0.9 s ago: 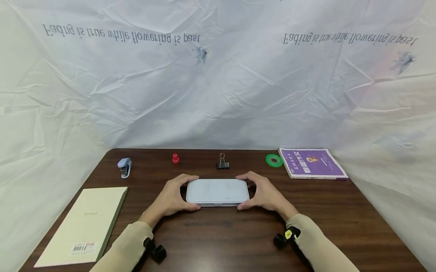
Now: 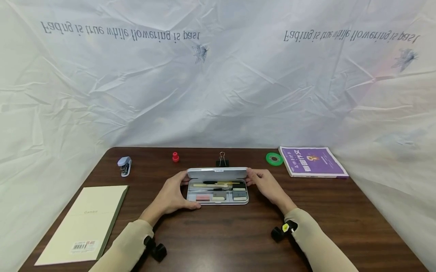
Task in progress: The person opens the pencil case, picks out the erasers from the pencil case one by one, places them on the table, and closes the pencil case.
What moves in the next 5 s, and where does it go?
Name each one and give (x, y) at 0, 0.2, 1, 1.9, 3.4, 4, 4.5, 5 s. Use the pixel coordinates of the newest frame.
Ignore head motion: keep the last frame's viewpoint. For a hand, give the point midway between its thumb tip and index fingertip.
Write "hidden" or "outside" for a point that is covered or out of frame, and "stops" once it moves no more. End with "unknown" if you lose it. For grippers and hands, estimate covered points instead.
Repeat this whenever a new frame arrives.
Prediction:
black eraser: (238, 185) (238, 185) (238, 185) (238, 185) (248, 175) (283, 173) (293, 181) (295, 187)
right hand: (246, 173) (247, 171) (245, 173) (247, 170) (250, 176) (284, 175) (295, 185) (295, 192)

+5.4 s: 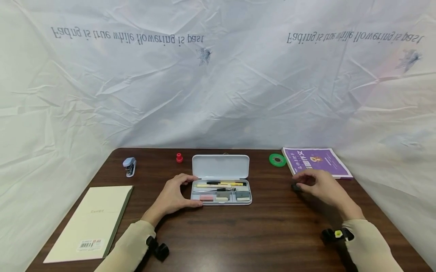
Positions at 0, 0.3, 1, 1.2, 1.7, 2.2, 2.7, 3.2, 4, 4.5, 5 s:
cream eraser: (242, 189) (242, 189) (242, 189) (242, 189) (242, 189) (241, 189) (240, 189) (242, 184) (271, 168) (300, 181) (301, 198)
right hand: (298, 185) (290, 176) (252, 170) (245, 176) (242, 188) (241, 190) (241, 190) (242, 187) (273, 171) (301, 185) (302, 201)

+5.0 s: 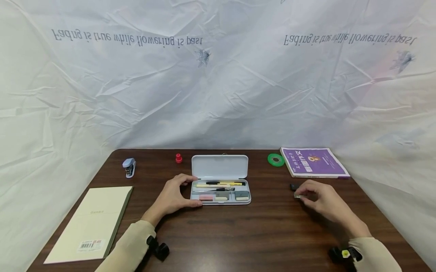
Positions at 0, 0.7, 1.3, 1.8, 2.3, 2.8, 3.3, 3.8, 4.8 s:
blue-gray eraser: (242, 194) (242, 194) (242, 194) (242, 194) (242, 194) (242, 194) (239, 194) (241, 191) (272, 175)
right hand: (300, 200) (300, 204) (287, 183) (264, 174) (246, 179) (241, 193) (239, 196) (242, 193) (274, 177)

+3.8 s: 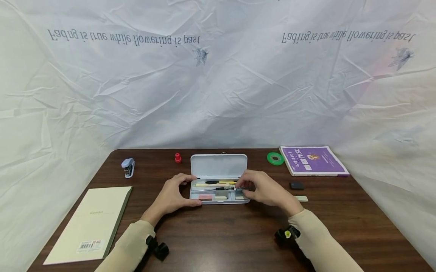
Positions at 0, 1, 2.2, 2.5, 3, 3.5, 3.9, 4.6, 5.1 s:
blue-gray eraser: (240, 190) (271, 173) (270, 186) stops
white eraser: (240, 197) (240, 197) (240, 197) (240, 197) (240, 197) (240, 197) (239, 197) (239, 197) (245, 184)
right hand: (241, 192) (273, 176) (271, 189) (267, 184) (253, 184) (240, 196) (238, 200) (239, 200) (245, 187)

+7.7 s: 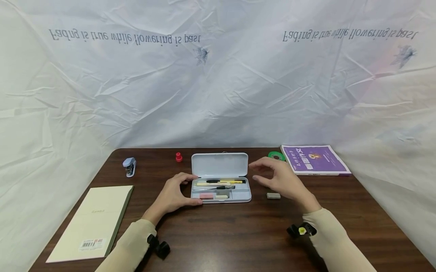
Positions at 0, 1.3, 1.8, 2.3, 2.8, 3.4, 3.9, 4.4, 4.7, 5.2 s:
gray eraser: (223, 192) (223, 192) (221, 193) (222, 192) (226, 184) (251, 170) (284, 176) (301, 198) (304, 207) (306, 210)
right hand: (253, 174) (223, 194) (222, 196) (221, 196) (227, 185) (254, 171) (288, 179) (307, 202) (309, 210) (309, 214)

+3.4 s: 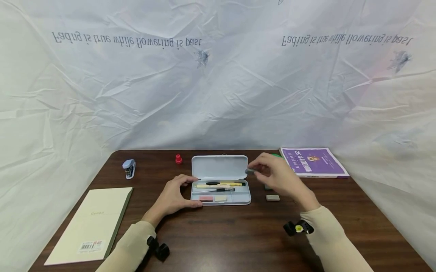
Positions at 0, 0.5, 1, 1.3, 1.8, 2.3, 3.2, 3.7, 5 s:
gray eraser: (251, 172) (283, 178) (300, 200) (303, 208) (305, 212) (306, 216) stops
right hand: (254, 173) (287, 181) (306, 203) (308, 211) (308, 216) (309, 222) (272, 182) (244, 179) (220, 200)

